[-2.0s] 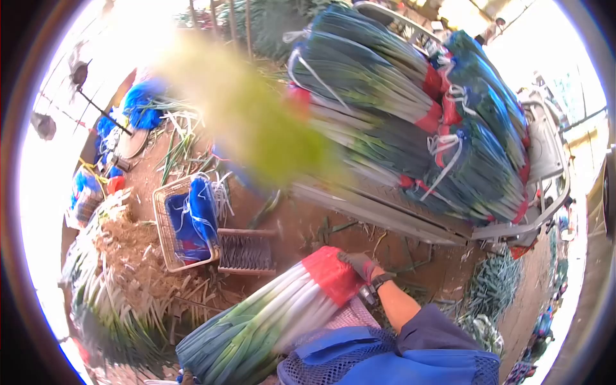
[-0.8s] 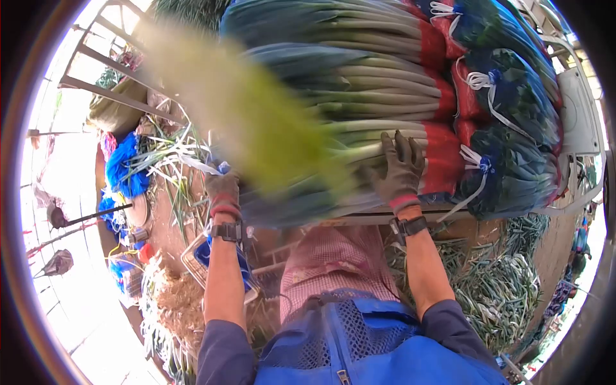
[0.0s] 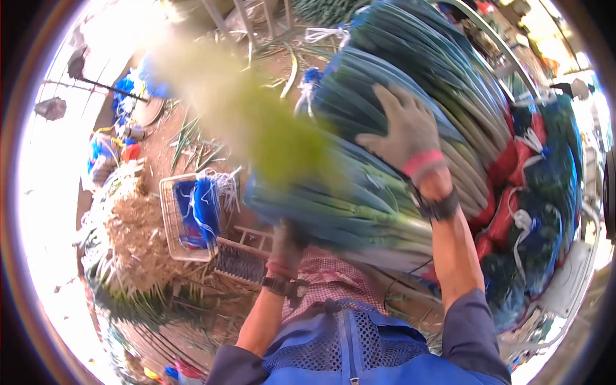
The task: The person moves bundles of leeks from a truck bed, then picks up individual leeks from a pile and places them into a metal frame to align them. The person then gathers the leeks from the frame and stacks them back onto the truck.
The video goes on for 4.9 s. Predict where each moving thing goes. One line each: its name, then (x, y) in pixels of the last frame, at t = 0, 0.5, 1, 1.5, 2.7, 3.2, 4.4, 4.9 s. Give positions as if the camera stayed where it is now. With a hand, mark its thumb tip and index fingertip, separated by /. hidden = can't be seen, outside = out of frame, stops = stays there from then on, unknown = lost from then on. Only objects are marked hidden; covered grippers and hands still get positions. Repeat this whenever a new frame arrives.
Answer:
leek bundle in blue and red net: (351, 207) (347, 209) (366, 189) (361, 185) (383, 212) (372, 217) stops
leek bundle in blue and red net: (414, 135) (423, 129) (409, 135) (427, 140) stops
left hand: (280, 219)/(296, 207) (284, 211)/(289, 199) (297, 170)/(292, 166) (298, 172)/(295, 171) (297, 289)/(297, 275) (259, 315)/(260, 316) (248, 381)/(253, 377) (268, 380)/(270, 377)
right hand: (369, 134)/(382, 91) (344, 80)/(336, 69) (352, 64)/(349, 40) (409, 229)/(430, 206) (421, 241)/(442, 223) (362, 318)/(365, 314) (289, 334)/(294, 330) (240, 321)/(245, 318)

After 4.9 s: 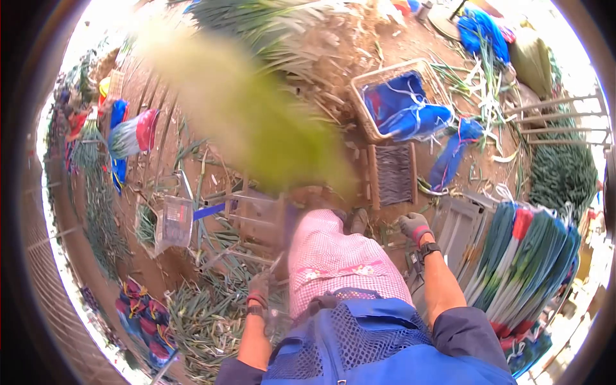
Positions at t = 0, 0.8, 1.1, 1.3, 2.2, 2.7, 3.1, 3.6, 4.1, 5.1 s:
metal aligning frame: (252, 236) (265, 166) (258, 164) (262, 165) (257, 194) (253, 197) (257, 199) (257, 193) (252, 195) (246, 174)
left hand: (266, 271)/(268, 269) (253, 214)/(252, 216) (254, 214)/(255, 212) (255, 216)/(254, 216) (264, 210)/(257, 214) (262, 210)/(257, 213) (261, 211)/(256, 215) (261, 213)/(255, 220) (260, 220)/(255, 222) (290, 80)/(292, 80)
right hand: (401, 217)/(400, 220) (290, 96)/(296, 91) (284, 88)/(286, 81) (284, 87)/(285, 82) (257, 119)/(254, 117) (251, 113)/(246, 112) (248, 113)/(245, 114) (258, 121)/(257, 122) (255, 155)/(256, 151) (311, 49)/(312, 45)

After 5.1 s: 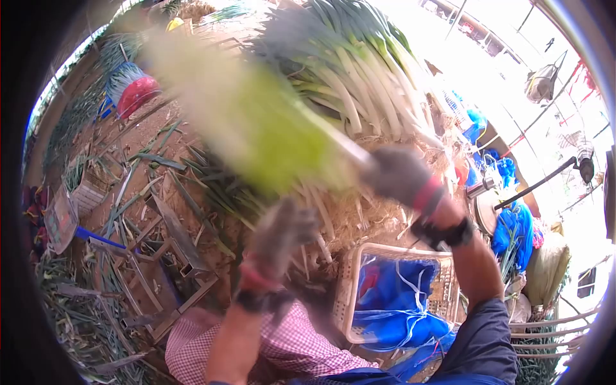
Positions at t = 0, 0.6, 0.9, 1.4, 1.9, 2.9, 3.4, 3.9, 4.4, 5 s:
bunch of loose leeks: (308, 125) (234, 191) (245, 190) (240, 209) (246, 208) (242, 207) (231, 200) (240, 207) (236, 205) (239, 235)
left hand: (289, 203)/(294, 199) (281, 210)/(281, 202) (271, 201)/(283, 192) (271, 223)/(276, 208) (285, 217)/(290, 206) (257, 224)/(264, 224) (247, 231)/(251, 221) (252, 232)/(256, 228) (248, 231)/(257, 229) (257, 260)/(262, 253)
right hand: (369, 171)/(372, 164) (346, 100)/(352, 96) (300, 234)/(311, 225) (352, 110)/(368, 100) (329, 172)/(337, 170) (296, 162)/(304, 155) (404, 94)/(413, 92) (408, 83)/(415, 79) (395, 94)/(405, 90) (269, 250)/(272, 253)

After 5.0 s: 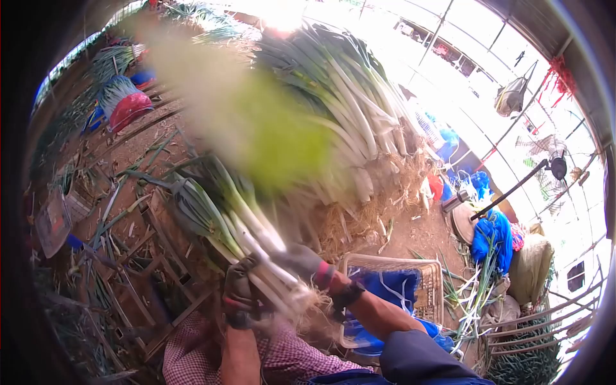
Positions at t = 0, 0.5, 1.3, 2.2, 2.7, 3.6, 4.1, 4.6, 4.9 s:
bunch of loose leeks: (243, 241) (246, 256) (142, 263) (113, 316) (113, 300) stops
left hand: (257, 264)/(260, 259) (270, 287)/(265, 272) (171, 264)/(166, 246) (129, 309)/(134, 304) (141, 312)/(141, 306) (129, 326)/(126, 323) outside (111, 328)/(113, 323) (91, 317)/(93, 312)
right hand: (271, 253)/(271, 258) (271, 287)/(269, 288) (214, 294)/(202, 238) (137, 297)/(123, 283) (154, 292)/(148, 281) (124, 298)/(124, 291) (122, 291)/(128, 284) (125, 304)/(129, 299) (106, 315)/(105, 303)

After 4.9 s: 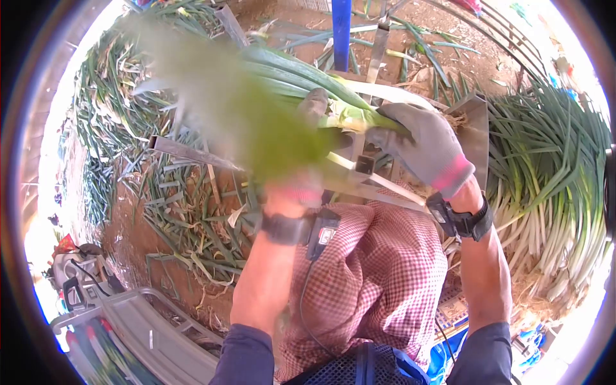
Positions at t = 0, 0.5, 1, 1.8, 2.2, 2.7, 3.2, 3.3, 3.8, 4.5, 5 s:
bunch of loose leeks: (332, 91) (332, 91) (332, 91) (332, 91) (332, 91) (332, 91) (332, 91) (332, 91) (332, 91) (332, 91) (322, 104)
left hand: (326, 99)/(329, 96) (349, 292)/(339, 245) (266, 321)/(249, 283) (116, 286)/(107, 285) (166, 259)/(161, 248) (253, 307)/(252, 287) (274, 239)/(278, 223) (254, 225)/(260, 212) (283, 151)/(283, 139) (311, 153)/(320, 125) (320, 147)/(324, 124)
right hand: (376, 133)/(381, 117) (378, 237)/(368, 222) (348, 277)/(372, 252) (571, 162)/(577, 161) (278, 350)/(245, 330) (371, 347)/(380, 326) (526, 377)/(528, 371) outside (461, 256)/(464, 238) (396, 147)/(400, 128) (375, 119)/(376, 113)

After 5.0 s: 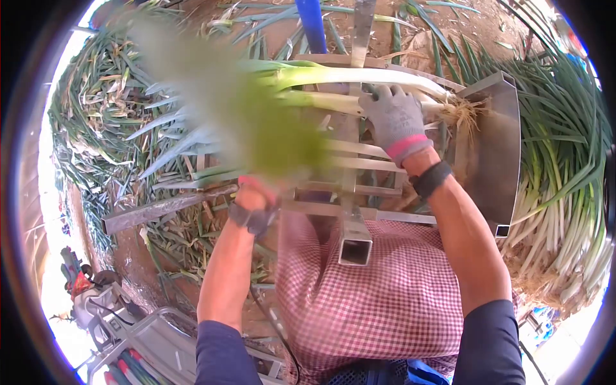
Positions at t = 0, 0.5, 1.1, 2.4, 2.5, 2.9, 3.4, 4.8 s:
metal aligning frame: (346, 144) (346, 144) (346, 144) (346, 144) (346, 144) (346, 144) (346, 144) (326, 139)
bunch of loose leeks: (294, 111) (301, 118) (312, 118) (323, 141) (327, 149) (323, 156) (334, 156) (331, 152)
left hand: (304, 164)/(304, 131) (294, 117)/(294, 94) (295, 124)/(292, 103) (327, 123)/(313, 99) (335, 130)/(321, 110) (348, 141)/(331, 127) (328, 120)/(317, 104) (282, 126)/(274, 109)
right hand: (375, 117)/(376, 108) (479, 113)/(471, 105) (529, 46)/(528, 25) (428, 116)/(424, 101) (439, 140)/(437, 129) (392, 94)/(387, 80) (418, 139)/(408, 125) (477, 150)/(465, 138)

